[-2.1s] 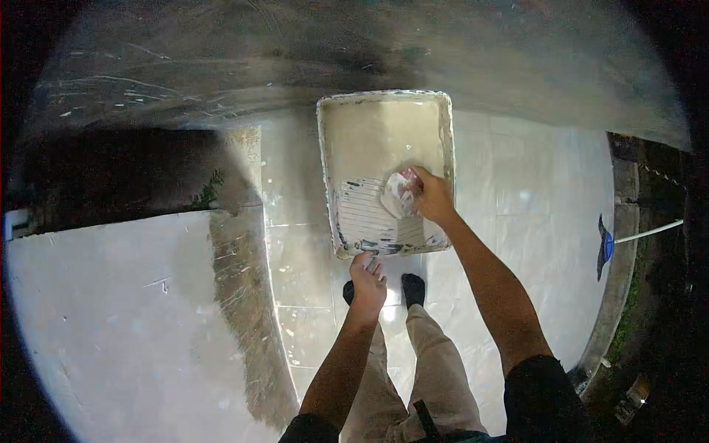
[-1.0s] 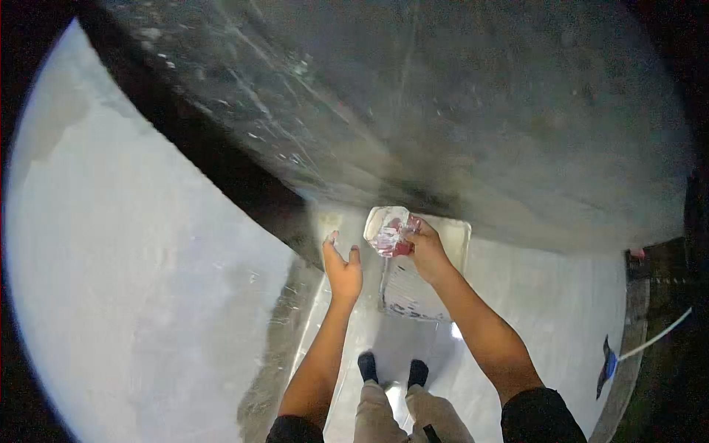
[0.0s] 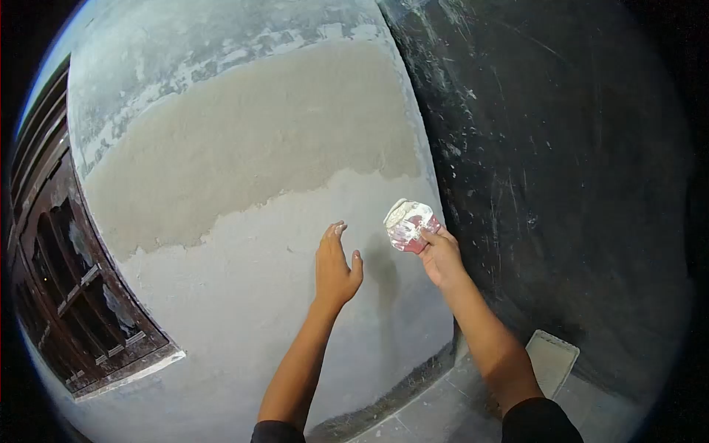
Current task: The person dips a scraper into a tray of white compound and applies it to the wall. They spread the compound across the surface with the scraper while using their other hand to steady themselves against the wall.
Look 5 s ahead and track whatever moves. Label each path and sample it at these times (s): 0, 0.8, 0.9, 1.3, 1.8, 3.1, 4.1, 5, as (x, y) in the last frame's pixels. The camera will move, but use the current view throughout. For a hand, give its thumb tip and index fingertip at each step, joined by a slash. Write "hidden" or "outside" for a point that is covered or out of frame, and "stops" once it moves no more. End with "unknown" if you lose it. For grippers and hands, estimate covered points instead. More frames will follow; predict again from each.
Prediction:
red plastic scraper smeared with white compound: (411, 226) (403, 216) (402, 212) (356, 215) (394, 217) (388, 171) (414, 189) (401, 182)
left hand: (354, 254)/(343, 227) (330, 235)/(341, 214) (330, 235)/(340, 217) (328, 235)/(333, 219) (332, 226)/(335, 210) (329, 214)/(329, 199) (332, 217)/(333, 195) (327, 213)/(323, 176)
right hand: (422, 229)/(417, 216) (407, 223)/(404, 209) (405, 221)/(404, 207) (341, 237)/(343, 223) (401, 219)/(410, 195) (394, 175)/(397, 158) (414, 190)/(424, 176) (397, 182)/(403, 167)

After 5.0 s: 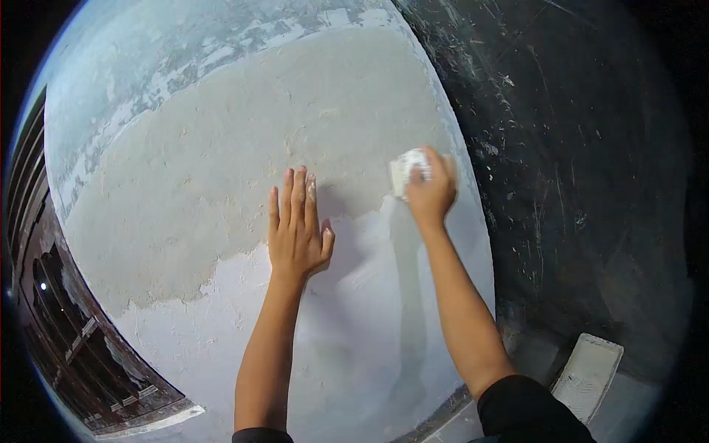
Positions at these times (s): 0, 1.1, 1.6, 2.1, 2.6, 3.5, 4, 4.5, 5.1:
red plastic scraper smeared with white compound: (410, 173) (399, 189) (419, 191) (397, 212) (421, 199) (424, 173) (429, 180) (437, 174) (450, 179)
left hand: (321, 227)/(305, 178) (330, 228)/(323, 187) (332, 227)/(321, 190) (335, 233)/(325, 194) (347, 227)/(343, 197) (354, 226)/(352, 198) (355, 228)/(350, 199) (356, 230)/(351, 202) (379, 225)/(378, 204)
right hand: (405, 173)/(407, 153) (413, 183)/(414, 163) (429, 213)/(433, 200) (396, 234)/(393, 218) (437, 197)/(435, 173) (436, 169)/(441, 151) (437, 177)/(445, 161) (443, 168)/(452, 153) (462, 175)/(466, 152)

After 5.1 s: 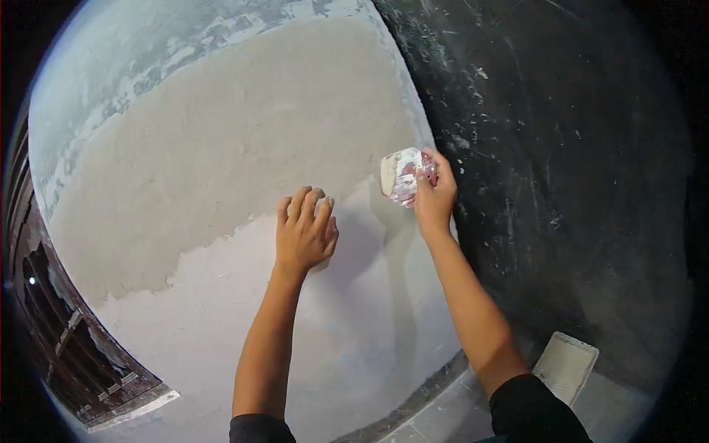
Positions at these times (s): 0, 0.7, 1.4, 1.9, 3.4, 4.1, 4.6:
red plastic scraper smeared with white compound: (407, 176) (518, 232) (522, 234) (538, 274) (526, 283) (520, 277) (502, 289)
left hand: (330, 221)/(329, 201) (490, 248)/(482, 225) (479, 247)/(477, 223) (483, 292)/(485, 274) (469, 318)/(473, 330) (466, 318)/(473, 327) (455, 306)/(447, 302)
right hand: (420, 172)/(426, 149) (532, 232)/(542, 214) (530, 233)/(532, 225) (546, 273)/(546, 263) (533, 282)/(530, 275) (523, 275)/(524, 269) (510, 284)/(510, 277)

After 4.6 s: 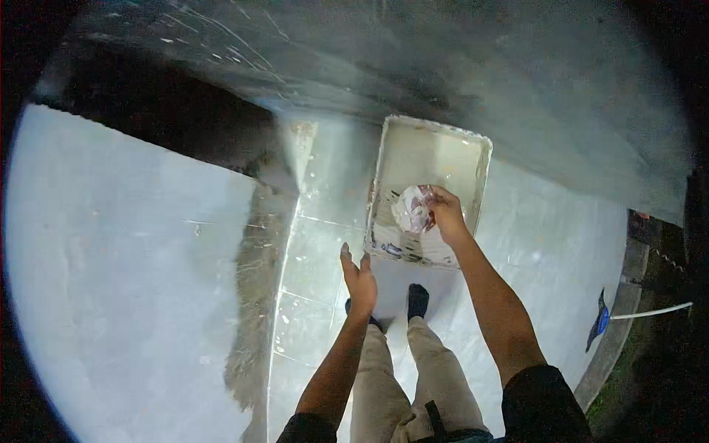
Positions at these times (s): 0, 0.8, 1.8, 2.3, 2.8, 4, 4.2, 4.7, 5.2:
red plastic scraper smeared with white compound: (414, 208) (355, 194) hidden hidden (25, 269) hidden hidden hidden hidden
left hand: (365, 254)/(345, 243) (295, 301)/(222, 263) unknown
right hand: (424, 201)/(418, 188) (392, 181)/(361, 155) unknown

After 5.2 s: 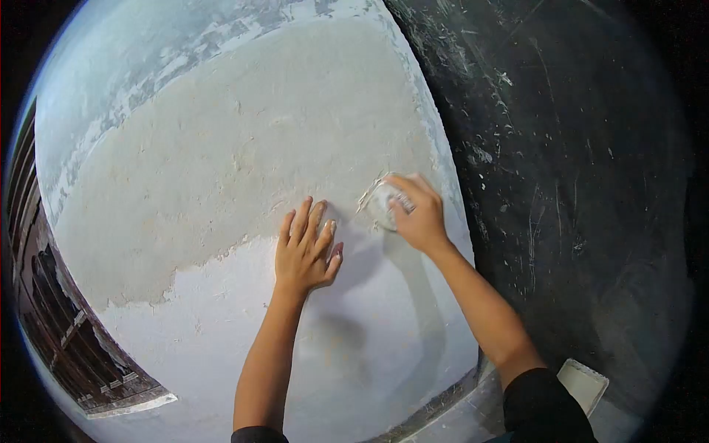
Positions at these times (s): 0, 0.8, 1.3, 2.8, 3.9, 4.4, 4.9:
red plastic scraper smeared with white compound: (389, 204) (406, 192) (393, 188) (410, 191) (419, 157) (424, 174) (397, 191)
right hand: (396, 203)/(392, 181) (404, 195)/(401, 174) (411, 181)/(412, 158) (419, 188)/(418, 166) (425, 155)/(429, 134) (428, 170)/(432, 150) (415, 188)/(421, 167)

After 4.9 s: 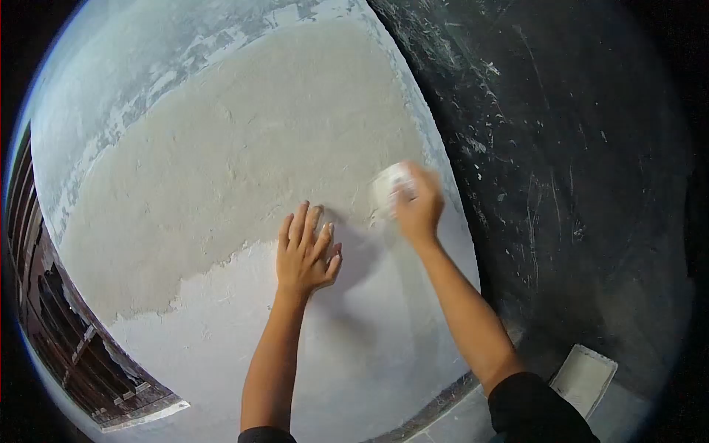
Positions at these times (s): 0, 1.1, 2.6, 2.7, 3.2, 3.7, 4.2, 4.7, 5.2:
red plastic scraper smeared with white compound: (392, 188) (387, 201) (391, 207) (423, 199) (417, 191) (447, 213) (532, 260) (526, 259) (546, 300)
left hand: (333, 250)/(328, 224) (338, 244)/(333, 220) (339, 246)/(335, 221) (338, 247)/(333, 224) (340, 248)/(335, 223) (358, 253)/(355, 233) (482, 295)/(476, 276) (481, 271)/(478, 250) (482, 310)/(486, 290)
right hand: (409, 184)/(414, 163) (403, 194)/(406, 171) (409, 200)/(414, 179) (427, 196)/(436, 178) (427, 186)/(435, 169) (459, 214)/(471, 189) (544, 259)/(553, 243) (536, 259)/(542, 247) (554, 303)/(556, 290)

